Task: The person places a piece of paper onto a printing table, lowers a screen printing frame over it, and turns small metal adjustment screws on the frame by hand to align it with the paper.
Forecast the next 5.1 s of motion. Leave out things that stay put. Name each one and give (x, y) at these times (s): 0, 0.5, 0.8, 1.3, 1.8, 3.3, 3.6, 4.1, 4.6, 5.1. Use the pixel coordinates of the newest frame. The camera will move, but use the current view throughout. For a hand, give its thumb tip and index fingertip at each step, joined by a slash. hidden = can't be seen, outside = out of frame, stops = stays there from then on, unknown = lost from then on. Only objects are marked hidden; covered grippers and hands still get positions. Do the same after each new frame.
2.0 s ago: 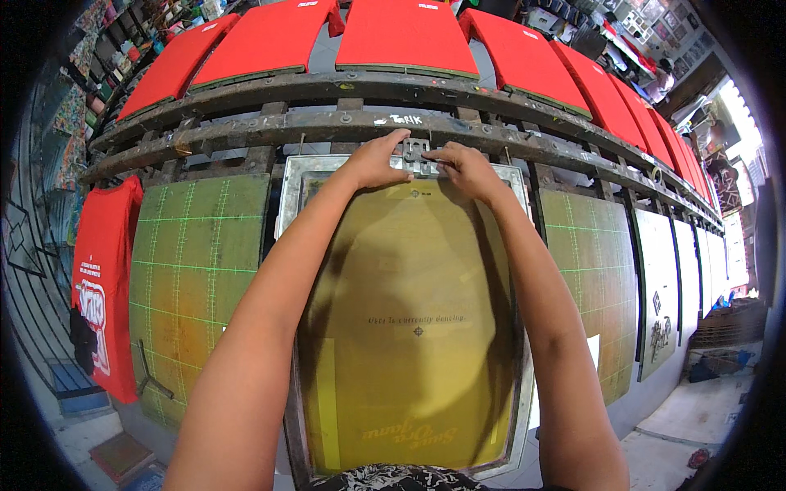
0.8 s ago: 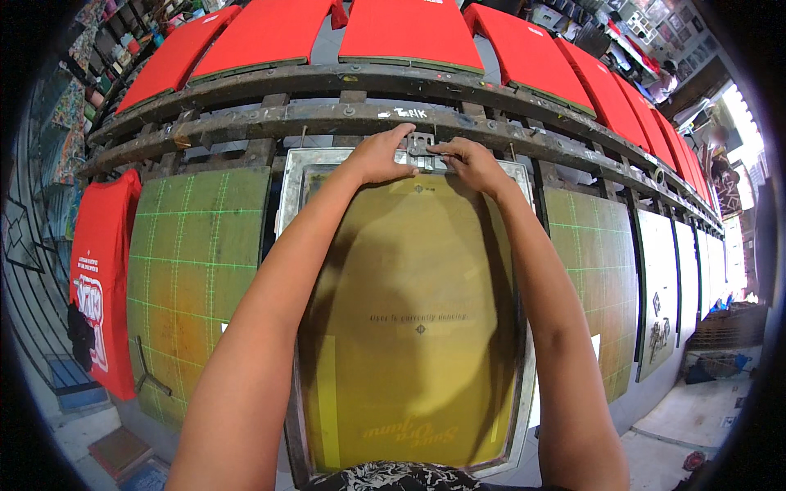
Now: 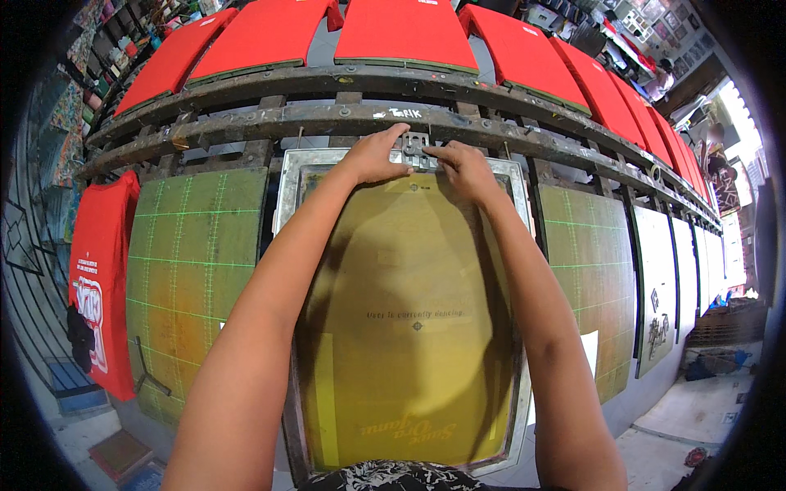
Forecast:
small metal wrench: (432, 153) (430, 157) (413, 164) (447, 156) (427, 165) (452, 159) (445, 156) (432, 163) (427, 163) (421, 164)
right hand: (444, 162)/(429, 148) (441, 168)/(430, 154) (421, 186)/(419, 166) (454, 162)/(444, 151) (433, 191)/(433, 170) (457, 166)/(450, 155) (453, 160)/(445, 150) (444, 182)/(443, 164) (438, 170)/(432, 159) (429, 179)/(424, 162)

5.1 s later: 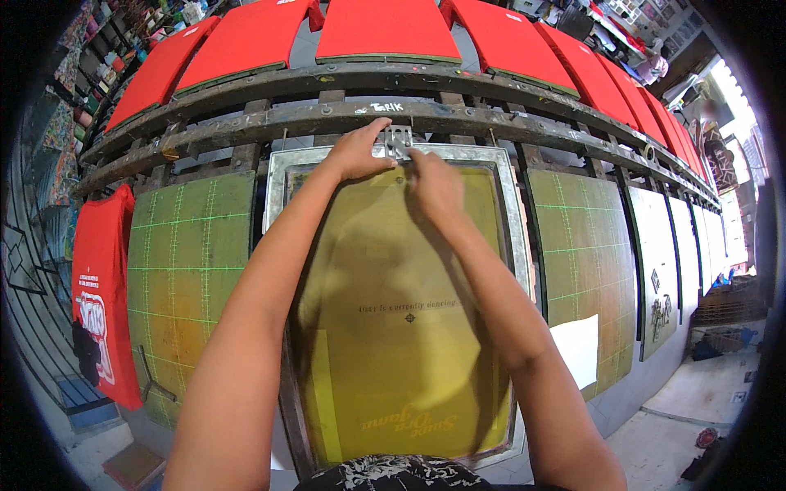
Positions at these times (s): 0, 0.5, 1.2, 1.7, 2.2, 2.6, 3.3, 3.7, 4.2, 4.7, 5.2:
small metal wrench: (410, 156) (437, 150) (434, 142) (443, 141) (561, 382) (540, 406) (550, 404) (546, 402) (534, 398) (539, 414) (595, 343)
yellow mesh screen printing frame: (402, 293) (402, 293) (402, 293) (402, 293) (402, 293) (408, 307) (406, 333) (406, 333) (400, 326) (408, 332) (403, 336)
white paper sheet: hidden hidden (224, 329) (224, 329) (224, 329) (224, 329) (253, 368) (251, 369) (248, 382) (253, 394) (255, 392)
white paper sheet: (576, 349) (576, 349) (576, 349) (576, 349) (576, 349) (576, 349) (576, 349) (576, 349) (576, 349) (576, 349) (569, 378)
left hand: (393, 165)/(387, 121) (397, 165)/(392, 121) (396, 166)/(390, 121) (393, 167)/(381, 119) (289, 440)/(259, 412) (313, 449)/(283, 424) (251, 433)/(238, 427) (249, 422)/(253, 420) (257, 426)/(262, 417) (292, 456)/(309, 433) (258, 423)/(263, 412)
right hand: (418, 171)/(413, 154) (445, 153)/(436, 143) (442, 145)/(429, 139) (440, 144)/(451, 130) (552, 389)/(547, 385) (532, 412)/(523, 404) (544, 409)/(536, 400) (537, 405)/(527, 403) (523, 406)/(515, 405) (541, 416)/(529, 409) (580, 346)/(595, 348)

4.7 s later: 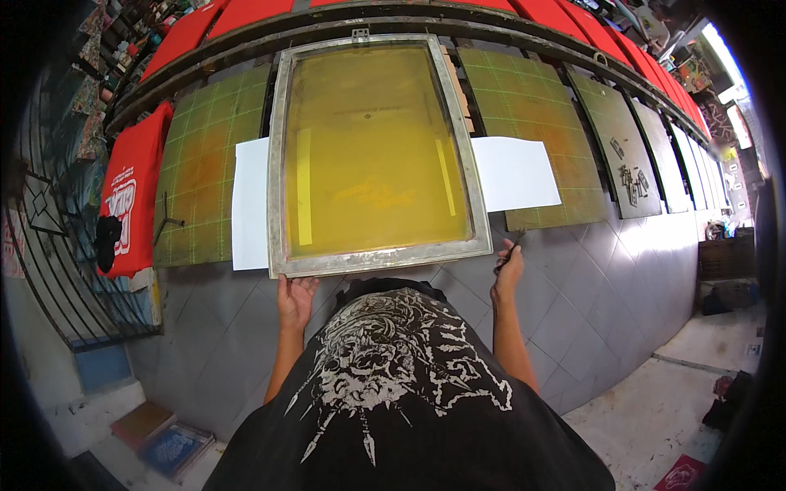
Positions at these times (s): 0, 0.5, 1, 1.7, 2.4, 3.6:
small metal wrench: (513, 244) (559, 187) hidden hidden hidden (163, 171)
white paper sheet: (250, 204) (252, 201) (195, 244) (191, 300) (156, 330) (137, 149)
white paper sheet: (515, 173) (516, 172) (515, 168) (582, 100) (149, 242) (136, 179)
left hand: (274, 274)/(293, 260) (250, 255)/(257, 250) (196, 302)/(199, 294) (186, 338)/(187, 327) (134, 306)/(137, 294) (118, 178)/(125, 179)
right hand: (516, 244)/(503, 242) (543, 187)/(563, 197) (543, 192)/(561, 195) (602, 143)/(613, 128) (199, 256)/(202, 252) (154, 180)/(164, 177)

